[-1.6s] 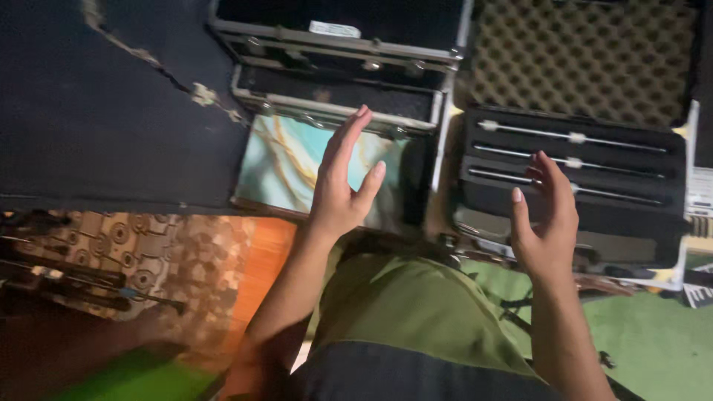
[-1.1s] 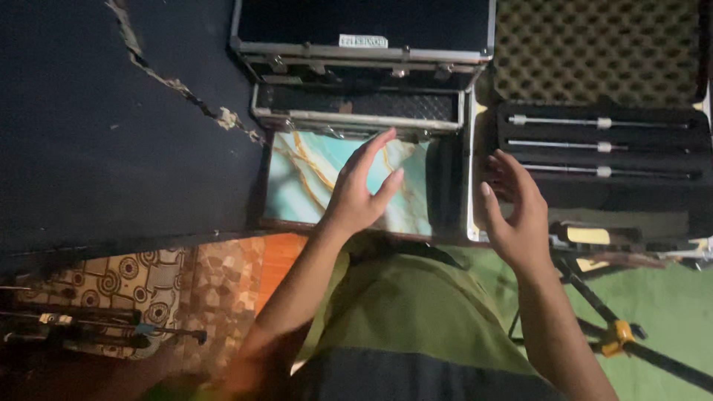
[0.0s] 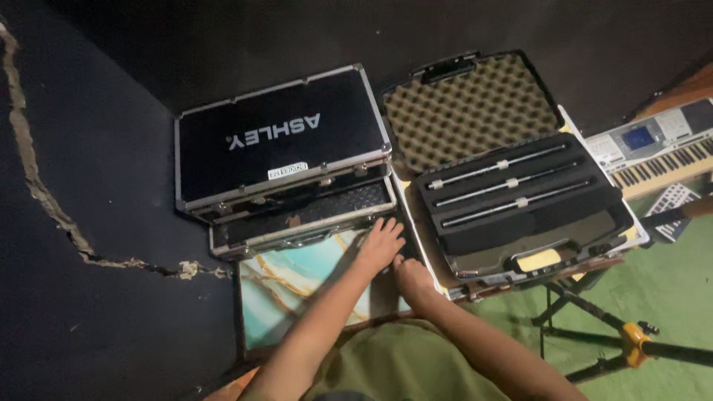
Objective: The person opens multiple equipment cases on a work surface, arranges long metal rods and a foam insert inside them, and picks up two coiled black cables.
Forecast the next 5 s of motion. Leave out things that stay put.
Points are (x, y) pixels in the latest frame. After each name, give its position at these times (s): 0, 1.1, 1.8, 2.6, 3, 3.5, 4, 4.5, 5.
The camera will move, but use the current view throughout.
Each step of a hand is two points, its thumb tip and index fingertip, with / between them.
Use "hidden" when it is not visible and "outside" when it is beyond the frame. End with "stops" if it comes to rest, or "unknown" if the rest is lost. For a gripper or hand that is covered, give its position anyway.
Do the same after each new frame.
black foam insert: (387, 278) (392, 253) (505, 258) (516, 235) (518, 237) (523, 239) (515, 239) (513, 241) (512, 246)
left hand: (398, 253)/(399, 242) (354, 275)/(350, 247) (489, 264)/(475, 246) (510, 240)/(509, 229) (507, 241)/(507, 234) (516, 246)/(511, 236) (528, 237)/(519, 211) (521, 235)/(510, 206) (514, 242)/(510, 211)
right hand: (405, 274)/(401, 259) (447, 253)/(437, 234) (551, 256)/(544, 239) (562, 225)/(556, 214) (566, 230)/(554, 219) (566, 228)/(562, 212) (532, 241)/(526, 210) (529, 241)/(521, 211) (533, 239)/(519, 214)

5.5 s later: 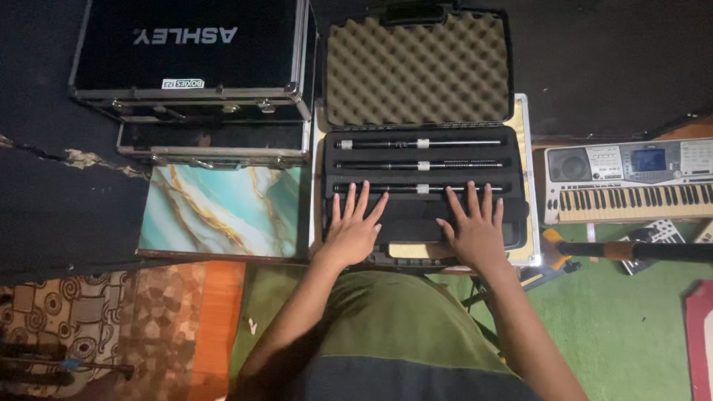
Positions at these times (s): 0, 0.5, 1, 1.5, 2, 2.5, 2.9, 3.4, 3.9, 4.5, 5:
left hand: (377, 226)/(385, 193) (369, 217)/(364, 185) (335, 206)/(324, 183) (334, 206)/(322, 183) (335, 207)/(324, 184) (372, 220)/(355, 185) (384, 222)/(376, 189) (377, 226)/(368, 193) (329, 227)/(317, 201) (352, 221)/(342, 192) (399, 218)/(384, 181)
right hand: (439, 221)/(449, 188) (460, 212)/(477, 178) (500, 204)/(523, 178) (497, 206)/(521, 180) (500, 206)/(523, 180) (468, 212)/(484, 179) (433, 215)/(445, 183) (448, 219)/(465, 188) (510, 225)/(523, 199) (501, 210)/(514, 177) (463, 209)/(475, 181)

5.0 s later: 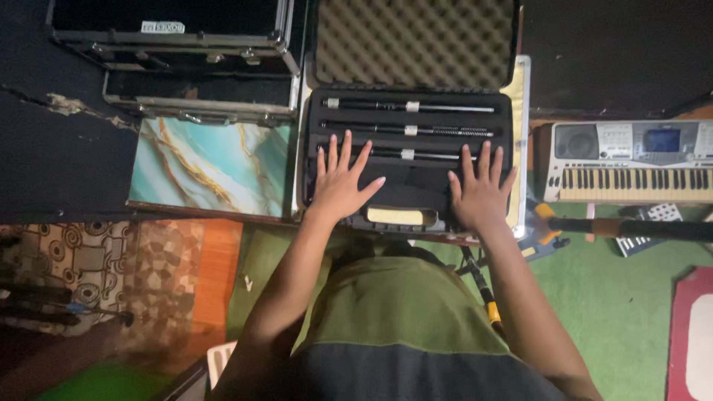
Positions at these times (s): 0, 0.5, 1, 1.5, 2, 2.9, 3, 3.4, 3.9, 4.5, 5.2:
left hand: (381, 182)/(368, 142) (374, 175)/(364, 137) (376, 171)/(357, 134) (406, 193)/(378, 141) (407, 192)/(376, 139) (386, 196)/(374, 184) (385, 197)/(372, 185) (387, 199)/(373, 186) (373, 196)/(355, 156) (367, 191)/(348, 152) (331, 176)/(314, 150)
right hand: (451, 176)/(466, 146) (448, 172)/(469, 138) (417, 172)/(436, 139) (414, 189)/(459, 140) (415, 195)/(454, 149) (422, 201)/(435, 172) (423, 201)/(435, 171) (424, 203)/(435, 172) (435, 197)/(451, 162) (447, 188)/(466, 154) (490, 184)/(519, 154)

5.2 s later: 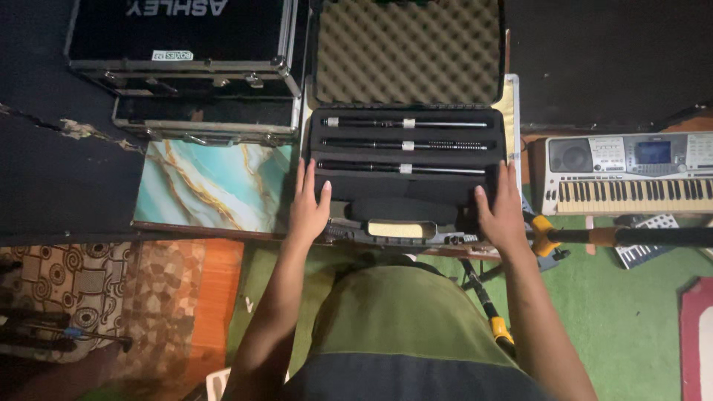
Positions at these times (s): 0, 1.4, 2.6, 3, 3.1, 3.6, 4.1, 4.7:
black plastic microphone case: (408, 118) (408, 118) (404, 64) (399, 75) (398, 75) (402, 106) (405, 150) (409, 143)
left hand: (327, 184)/(311, 159) (349, 80)/(333, 42) outside outside outside outside (336, 99)/(336, 74) (353, 190)/(338, 168)
right hand: (479, 189)/(505, 160) (458, 94)/(480, 59) outside outside outside outside (501, 119)/(513, 87) (480, 184)/(503, 167)

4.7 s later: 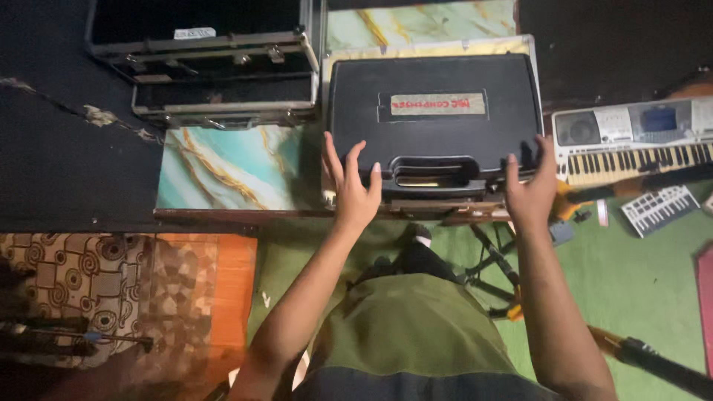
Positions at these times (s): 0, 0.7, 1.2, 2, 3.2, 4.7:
black plastic microphone case: (432, 123) (434, 138) (431, 138) (430, 138) (426, 140) (431, 126)
left hand: (378, 169)/(363, 146) (369, 200)/(321, 167) (367, 207)/(315, 172) (360, 207)/(316, 178) (329, 172)/(314, 152) (302, 92)/(298, 106)
right hand: (513, 161)/(538, 141) (501, 183)/(539, 157) (475, 218)/(533, 178) (479, 212)/(528, 175) (501, 187)/(537, 163) (584, 101)/(577, 91)

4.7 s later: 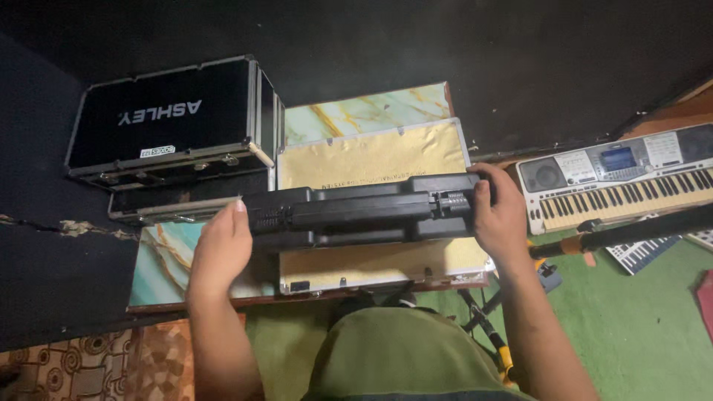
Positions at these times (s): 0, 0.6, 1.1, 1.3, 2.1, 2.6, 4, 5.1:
black plastic microphone case: (362, 212) (374, 215) (378, 213) (376, 211) (378, 214) (368, 208) (360, 206) (366, 223)
left hand: (240, 203)/(243, 210) (412, 225)/(398, 189) (420, 214)/(403, 186) (419, 213)/(400, 185) (422, 214)/(399, 192) (417, 195)/(405, 182) (285, 230)/(288, 202) (267, 208)/(264, 189)
right hand: (479, 181)/(477, 170) (482, 177)/(478, 173) (474, 186)/(471, 173) (459, 202)/(461, 180) (448, 215)/(441, 180) (428, 214)/(417, 181) (337, 222)/(339, 195) (470, 186)/(477, 173)

